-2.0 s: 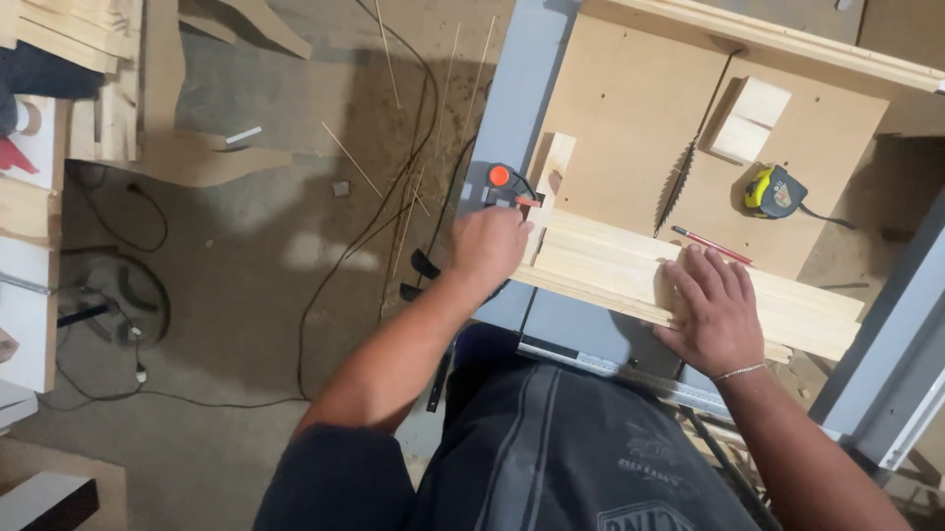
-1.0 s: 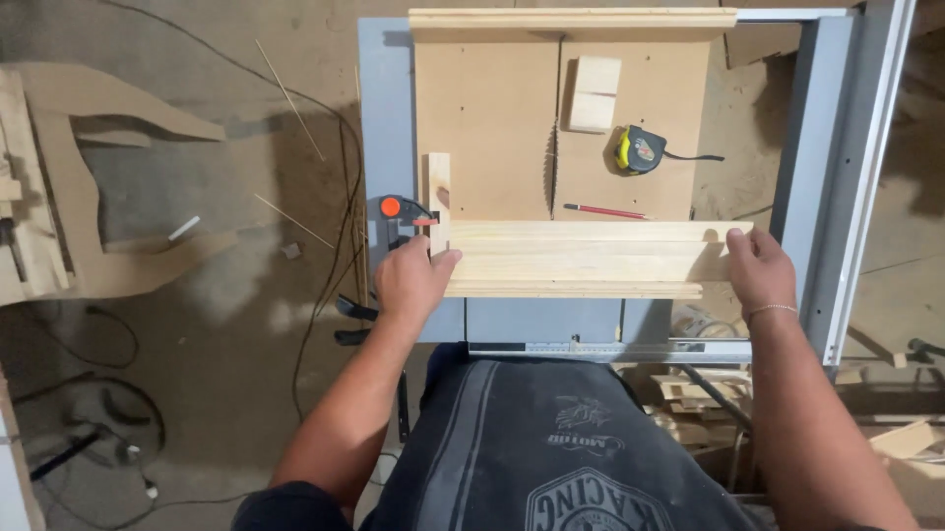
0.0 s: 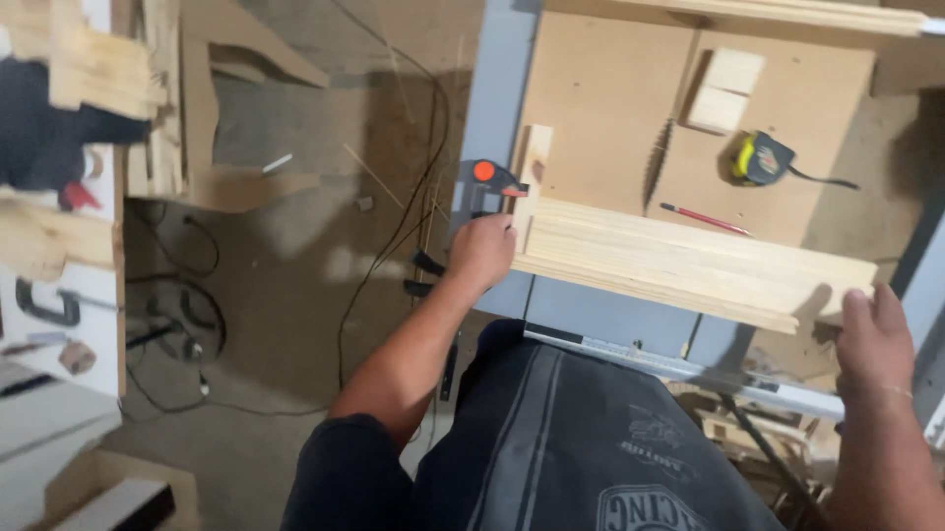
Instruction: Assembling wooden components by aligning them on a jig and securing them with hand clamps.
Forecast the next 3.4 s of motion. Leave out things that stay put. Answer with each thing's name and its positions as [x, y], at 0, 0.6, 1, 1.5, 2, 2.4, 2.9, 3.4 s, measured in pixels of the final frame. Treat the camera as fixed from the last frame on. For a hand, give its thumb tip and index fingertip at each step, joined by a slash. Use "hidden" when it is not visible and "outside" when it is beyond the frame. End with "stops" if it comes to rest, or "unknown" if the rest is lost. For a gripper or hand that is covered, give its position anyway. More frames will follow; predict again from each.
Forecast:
long pale wooden board: [697, 263] [699, 263] [656, 265] [656, 265] [656, 265] [656, 265] [656, 265] hidden
left hand: [510, 229]/[505, 245] [550, 271]/[521, 244] [555, 275]/[520, 229] [554, 261]/[523, 234] [524, 269]/[505, 248] [425, 356]/[426, 364] [483, 510]/[485, 503] [342, 516]/[368, 488]
right hand: [859, 294]/[850, 313] [824, 290]/[879, 269] [578, 176]/[565, 147] [556, 154]/[554, 144] [572, 288]/[565, 265] [609, 399]/[608, 388] [555, 407]/[543, 374] [380, 426]/[362, 408]

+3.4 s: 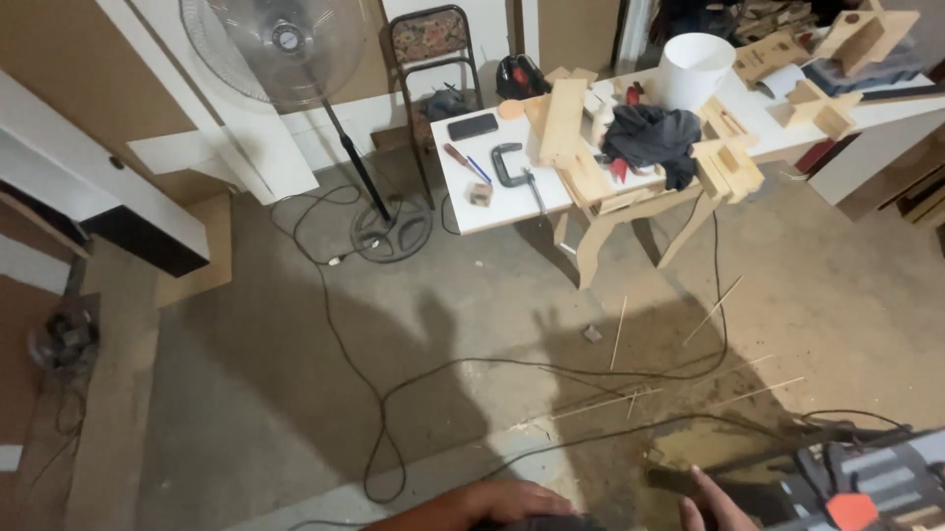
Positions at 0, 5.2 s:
right hand: [686, 499]/[694, 470] outside

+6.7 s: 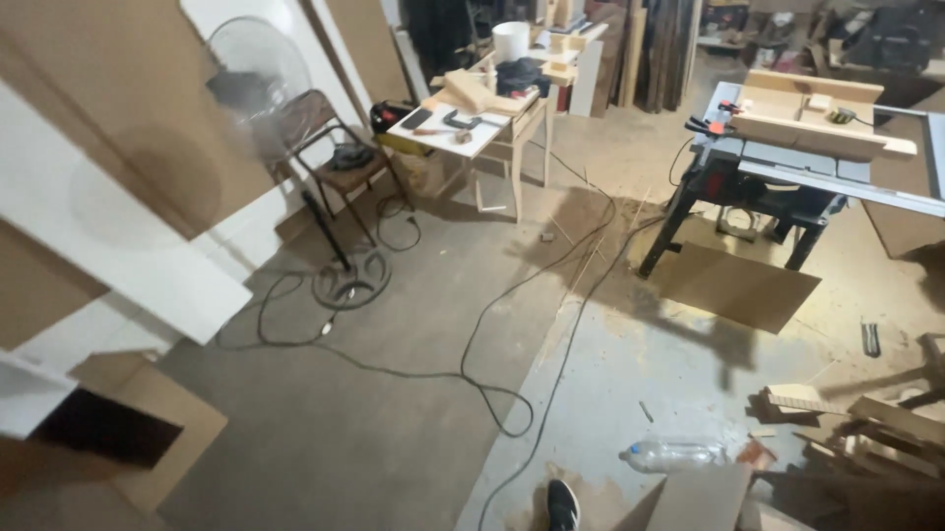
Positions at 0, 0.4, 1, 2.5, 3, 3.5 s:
claw hammer with black and red handle: hidden [502, 410] [576, 233] hidden outside [569, 20]

